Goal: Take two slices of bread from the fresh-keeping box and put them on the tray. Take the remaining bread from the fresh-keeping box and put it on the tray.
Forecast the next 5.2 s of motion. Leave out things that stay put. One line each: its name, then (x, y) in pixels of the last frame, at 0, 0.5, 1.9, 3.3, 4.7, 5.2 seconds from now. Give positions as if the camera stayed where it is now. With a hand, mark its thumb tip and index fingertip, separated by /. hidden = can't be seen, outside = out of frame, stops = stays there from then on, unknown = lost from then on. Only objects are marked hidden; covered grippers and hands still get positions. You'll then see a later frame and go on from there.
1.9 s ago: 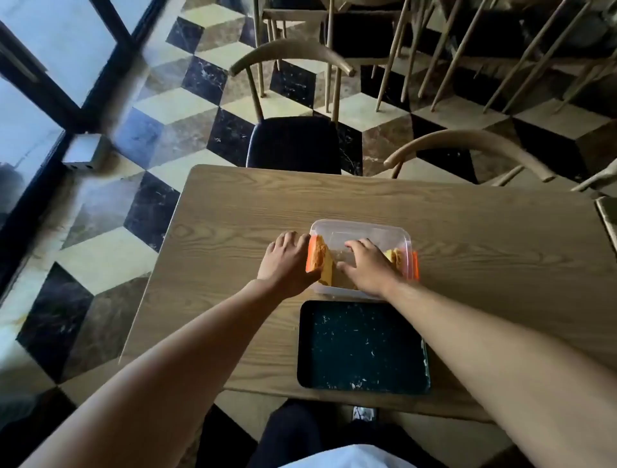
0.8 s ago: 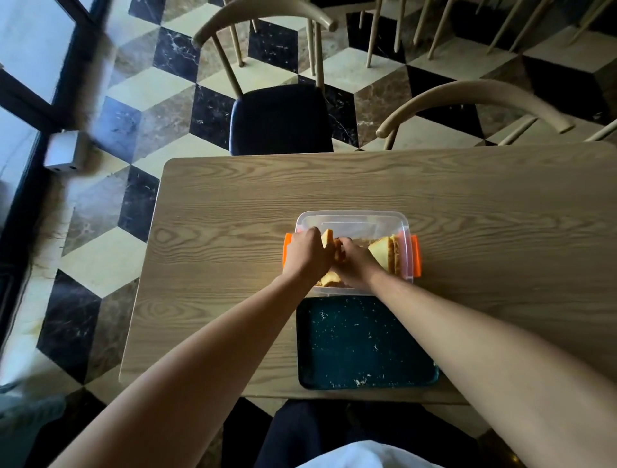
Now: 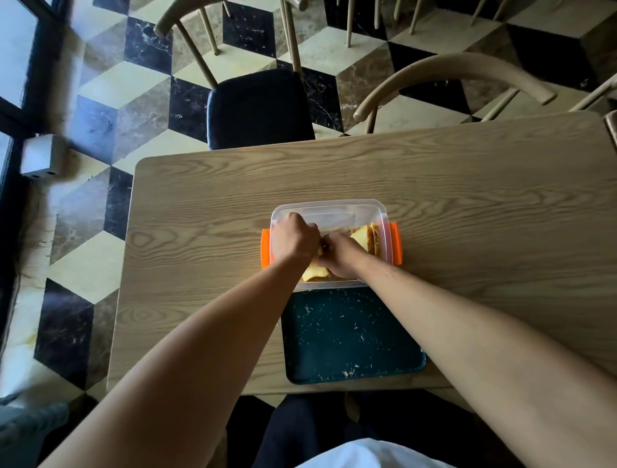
pale bread slice: (301, 241) (299, 245) (319, 326) stops
pale bread slice: (316, 270) (333, 238) (376, 314) stops
brown bread heel slice: (362, 238) (362, 238) (362, 238) (344, 251) (297, 297) (313, 368)
pale bread slice: (374, 239) (374, 239) (374, 239) hidden (372, 258) (398, 359)
left hand: (303, 228)/(300, 235) (278, 229)/(276, 244) (303, 317)/(301, 313) (350, 242)/(339, 239) (280, 299)/(280, 287) (299, 372)/(297, 361)
right hand: (315, 259)/(314, 258) (347, 242)/(347, 237) (395, 317)/(404, 292) (361, 241)/(366, 228) (392, 256)/(392, 250) (413, 356)/(408, 345)

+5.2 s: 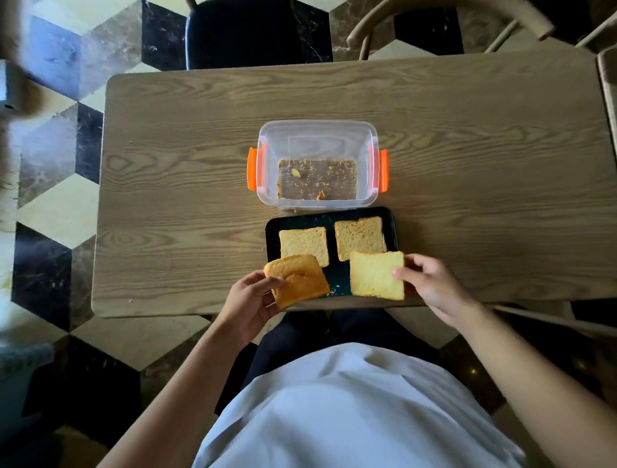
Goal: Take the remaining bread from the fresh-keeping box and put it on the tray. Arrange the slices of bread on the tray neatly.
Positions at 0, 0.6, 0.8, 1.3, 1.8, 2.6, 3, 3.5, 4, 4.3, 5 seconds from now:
pale bread slice: (304, 245) (304, 245) (304, 245) (304, 245) (304, 245) (292, 228) (290, 229) (291, 236) stops
brown bread heel slice: (297, 280) (310, 271) (311, 260) (308, 276) (313, 273) (299, 266) (301, 266) (302, 266) (299, 277) (300, 276) (304, 274)
pale bread slice: (377, 275) (363, 270) (370, 263) stops
left hand: (283, 284)/(282, 276) (297, 285)/(298, 272) (310, 283)/(309, 270) (259, 287)/(262, 285) (281, 250)/(280, 244) (282, 237)/(277, 229) (285, 250)/(278, 236) (286, 270)/(284, 243) (284, 276)/(280, 261) (286, 277)/(277, 264) (302, 280)/(298, 267)
right hand: (391, 271)/(387, 263) (366, 253)/(374, 245) (318, 264)/(322, 271) (316, 280)/(316, 274) (317, 256)/(328, 251) (308, 249)/(314, 235) (299, 250)/(307, 234) (315, 257)/(319, 241) (314, 271)/(314, 249) (315, 267)/(325, 245) (313, 268)/(318, 265)

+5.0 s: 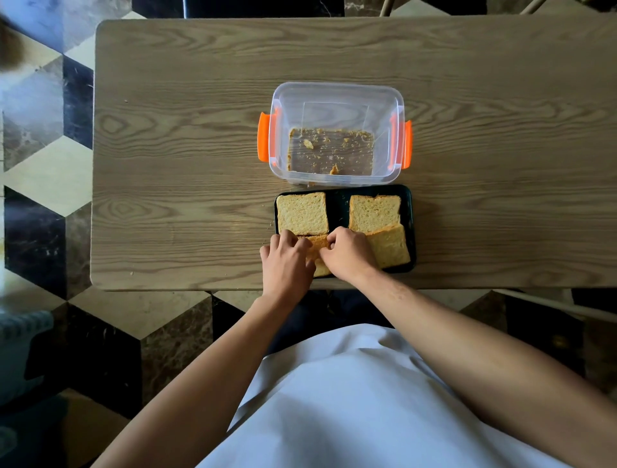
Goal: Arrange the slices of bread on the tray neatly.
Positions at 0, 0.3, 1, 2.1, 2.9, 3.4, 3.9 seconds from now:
pale bread slice: (386, 247) (386, 247) (386, 247) (383, 251) (375, 255) (392, 249) (392, 249)
left hand: (311, 259)/(307, 245) (349, 227)/(344, 215) (366, 218)/(360, 213) (363, 244)/(358, 237) (364, 233)/(363, 226) (316, 257)/(316, 227) (304, 265)/(304, 233)
right hand: (324, 248)/(329, 244) (388, 229)/(391, 217) (383, 215)/(396, 204) (398, 251)/(403, 234) (394, 244)/(386, 220) (353, 257)/(347, 240) (334, 259)/(338, 247)

